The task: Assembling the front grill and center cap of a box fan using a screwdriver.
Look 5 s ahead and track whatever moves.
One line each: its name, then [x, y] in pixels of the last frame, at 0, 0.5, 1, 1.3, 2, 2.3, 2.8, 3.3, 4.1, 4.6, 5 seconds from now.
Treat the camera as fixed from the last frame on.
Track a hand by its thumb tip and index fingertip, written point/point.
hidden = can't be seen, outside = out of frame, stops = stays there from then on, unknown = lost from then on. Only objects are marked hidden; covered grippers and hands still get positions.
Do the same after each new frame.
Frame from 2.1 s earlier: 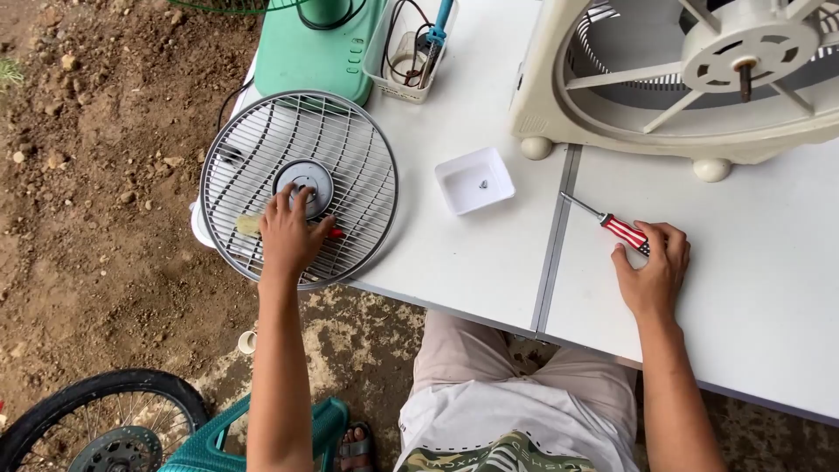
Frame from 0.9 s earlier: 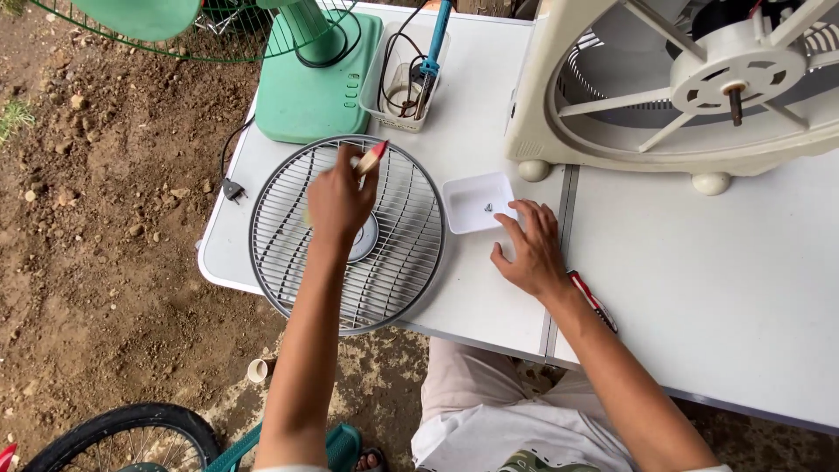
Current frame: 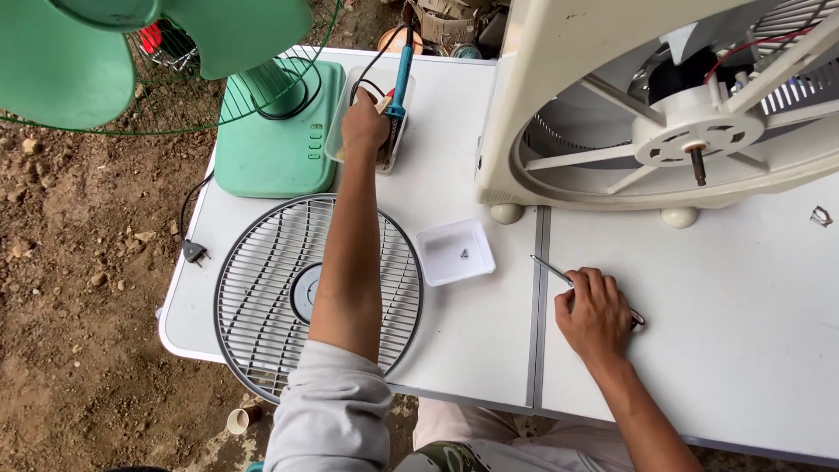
round gray fan grill: [319, 296] [319, 296] [319, 296] [319, 296] [319, 296] [319, 296] [319, 296] [319, 296] [300, 285] [588, 230] [745, 170]
wooden paintbrush with red tip: [379, 109] [359, 103] [437, 206] stops
stars-and-stripes screwdriver: [577, 285] [571, 274] [569, 273] [568, 274] [570, 273] [578, 277] [578, 279] [620, 270] stops
black plastic disc: hidden hidden hidden hidden [369, 114] [378, 126] [491, 255] [557, 270] [568, 282] [749, 291] outside
left hand: [375, 119]/[371, 107] [365, 92]/[370, 103] [371, 105]/[383, 124] [367, 121]/[361, 121] [364, 111]/[361, 110] [365, 125]/[367, 119] [480, 262]/[476, 252] [547, 277]/[539, 263] [269, 368]/[264, 362] [426, 308]/[426, 278] [560, 221]/[545, 191]
right hand: [573, 294]/[569, 278] [569, 283]/[565, 268] [566, 281]/[562, 267] [565, 282]/[560, 267] [565, 281]/[561, 268] [565, 282]/[567, 266] [592, 292]/[587, 280] [596, 298]/[619, 258] [573, 290]/[555, 283] [756, 303]/[748, 270] outside

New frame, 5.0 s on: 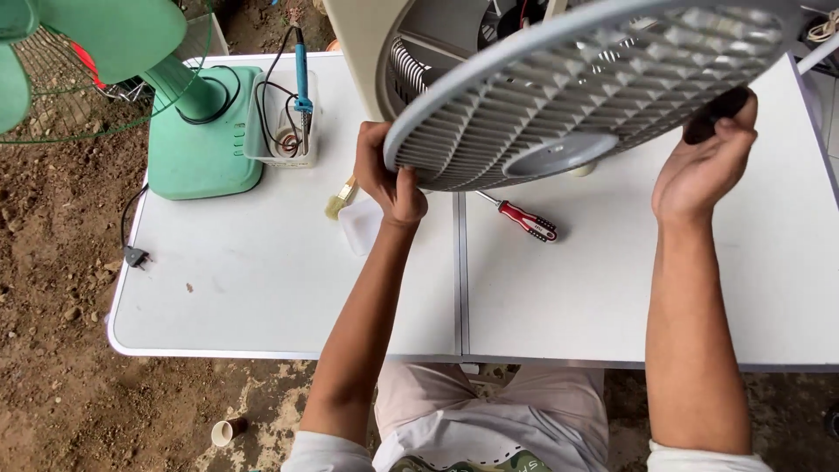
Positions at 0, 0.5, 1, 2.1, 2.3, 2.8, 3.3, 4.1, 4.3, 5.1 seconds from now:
round gray fan grill: [577, 102] [539, 94] [441, 236] [425, 259] [426, 257] [426, 256] [435, 252] [427, 264] [423, 261] [557, 90]
black plastic disc: [716, 115] [680, 107] [617, 166] [555, 146] [546, 142] [541, 121] [536, 99] [537, 105] [536, 103] hidden
left hand: [407, 161]/[402, 141] [386, 156]/[395, 138] [294, 233]/[309, 243] [291, 250]/[306, 258] [291, 251]/[306, 256] [291, 250]/[306, 257] [307, 243]/[305, 266] [291, 252]/[307, 258] [287, 254]/[302, 259] [401, 132]/[400, 126]
right hand: [720, 126]/[718, 125] [685, 120]/[684, 124] [615, 143]/[613, 159] [554, 158]/[573, 122] [558, 145]/[565, 122] [552, 118]/[559, 103] [552, 91]/[567, 71] [530, 109]/[562, 109] [527, 107]/[549, 129] [679, 120]/[719, 83]

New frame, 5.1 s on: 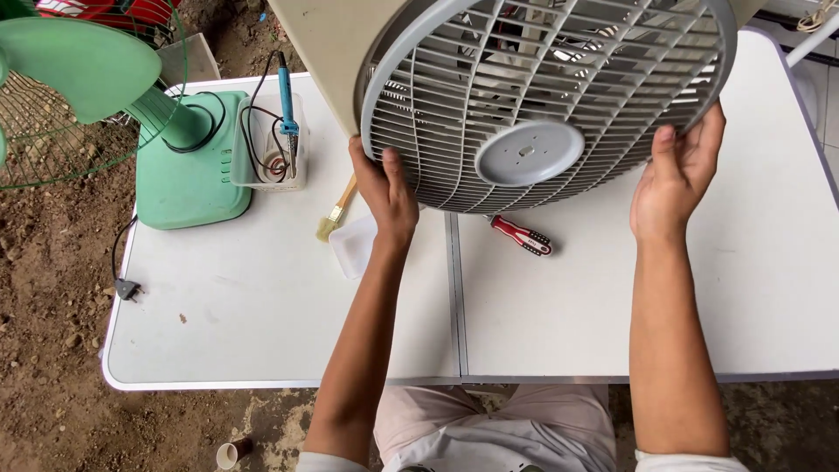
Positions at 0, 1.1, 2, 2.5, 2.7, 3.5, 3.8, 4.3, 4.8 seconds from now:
round gray fan grill: [540, 98] [534, 77] [612, 193] [608, 143] [519, 120] [522, 102] [524, 101] [516, 95] [516, 96]
left hand: [384, 149]/[384, 142] [486, 158]/[428, 133] [452, 235]/[444, 248] [482, 153]/[475, 117] [388, 165]/[387, 165] [424, 162]/[346, 140] [426, 161]/[351, 142] [446, 141]/[322, 109] [439, 124]/[324, 108]
right hand: [665, 124]/[703, 85] [562, 118]/[716, 63] [654, 215]/[773, 143] [648, 188]/[771, 147] [566, 141]/[689, 81] [574, 109]/[708, 63] [566, 114]/[710, 71] [559, 94]/[666, 50] [529, 108]/[609, 68]

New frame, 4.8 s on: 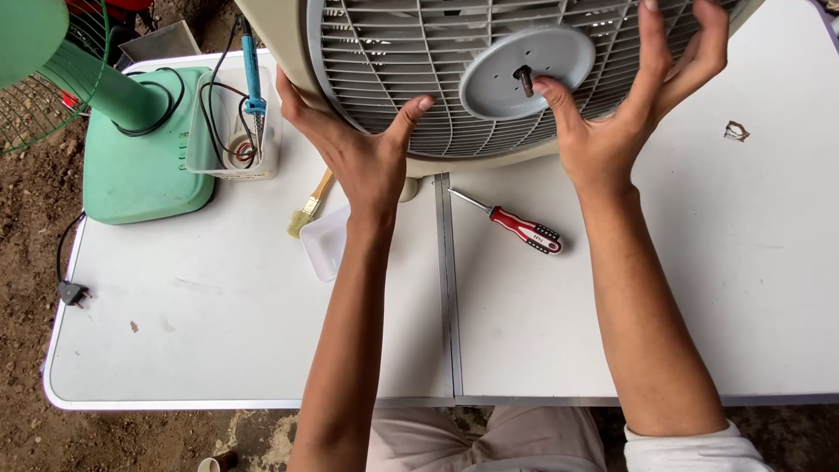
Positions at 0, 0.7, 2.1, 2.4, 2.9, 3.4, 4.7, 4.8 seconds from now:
left hand: [426, 94]/[280, 73] [439, 107]/[363, 74] [485, 127]/[335, 97] [475, 101]/[359, 86] [507, 195]/[511, 187] [493, 191]/[496, 188] [502, 141]/[502, 87] [497, 148]/[498, 96]
right hand: [538, 71]/[647, 7] [506, 93]/[602, 33] [580, 73]/outside [582, 63]/outside [580, 67]/outside [572, 68]/[727, 12] [538, 71]/[560, 50] [538, 69]/[558, 52]

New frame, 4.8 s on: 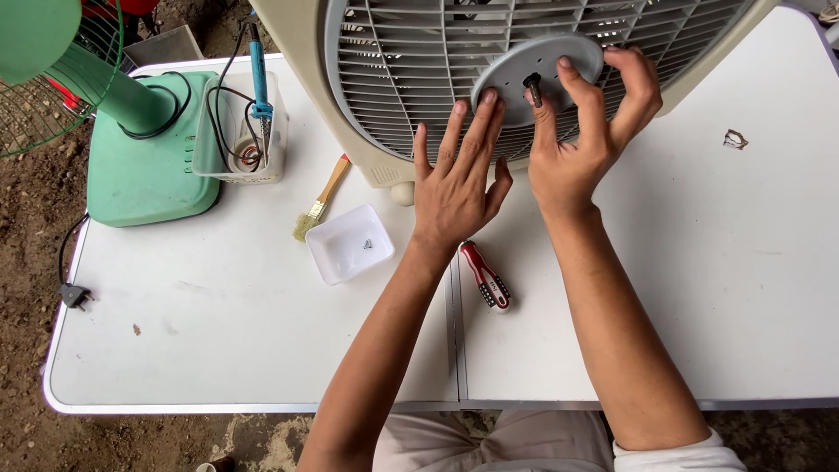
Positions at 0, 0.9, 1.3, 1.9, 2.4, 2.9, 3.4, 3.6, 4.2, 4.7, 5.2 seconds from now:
stars-and-stripes screwdriver: [477, 265] [477, 265] [477, 265] [477, 265] [477, 265] [477, 265] [477, 265] [479, 266] [596, 243] [588, 249] [590, 250]
small metal screw: [367, 244] [367, 244] [371, 249] [350, 226] hidden hidden hidden hidden [427, 215] [449, 217] [456, 218]
left hand: [498, 157]/[500, 106] [296, 225]/[300, 212] [325, 225]/[324, 210] [360, 229]/[361, 209] [333, 220]/[343, 222] [323, 219]/[342, 231] [335, 218]/[341, 226] [366, 216]/[371, 225] [428, 206]/[414, 230] [447, 205]/[437, 232] [452, 205]/[438, 231]
right hand: [541, 82]/[560, 66] [435, 229]/[428, 220] [381, 242]/[378, 243] [358, 226]/[355, 220] [387, 249]/[381, 243] [392, 247]/[386, 249] [399, 240]/[397, 229] [501, 310]/[509, 285] [686, 263]/[678, 242] [677, 272]/[669, 248] [680, 273]/[671, 249]

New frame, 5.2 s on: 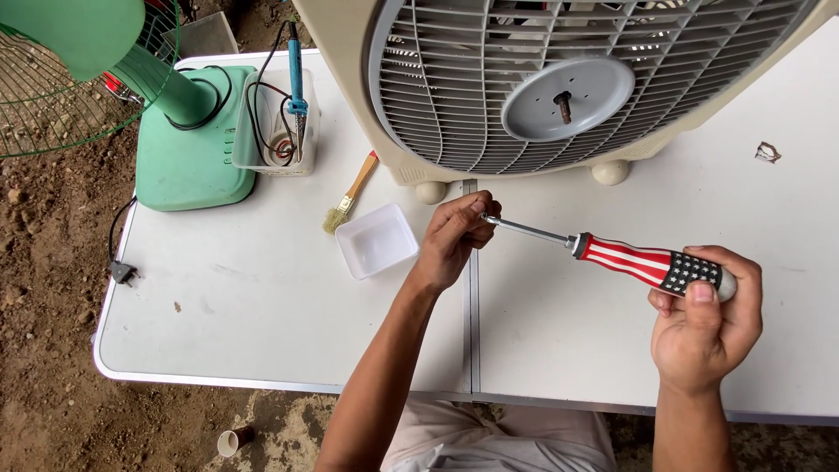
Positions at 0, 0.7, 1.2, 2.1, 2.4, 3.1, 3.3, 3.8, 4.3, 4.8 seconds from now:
stars-and-stripes screwdriver: [613, 254] [615, 255] [632, 239] [656, 198] [664, 207] [659, 212] [652, 201] [638, 200] [636, 201] [630, 201]
small metal screw: [484, 216] [488, 216] [511, 187] [577, 80] [586, 89] [588, 94] [582, 79] [574, 78] stops
left hand: [480, 203]/[465, 227] [484, 203]/[470, 228] [495, 167]/[508, 200] [550, 84]/[565, 65] [526, 90]/[545, 72] [549, 98]/[550, 73] [549, 92]/[560, 70] [551, 94]/[561, 69] [601, 204]/[613, 190] [615, 201]/[666, 203]
right hand: [702, 282]/[695, 258] [700, 287]/[699, 260] [705, 286]/[705, 251] [677, 279]/[720, 259] [685, 288]/[729, 268] [677, 296]/[721, 280] [667, 290]/[715, 273] [654, 286]/[705, 269] [662, 280]/[702, 272] [638, 259]/[664, 257]

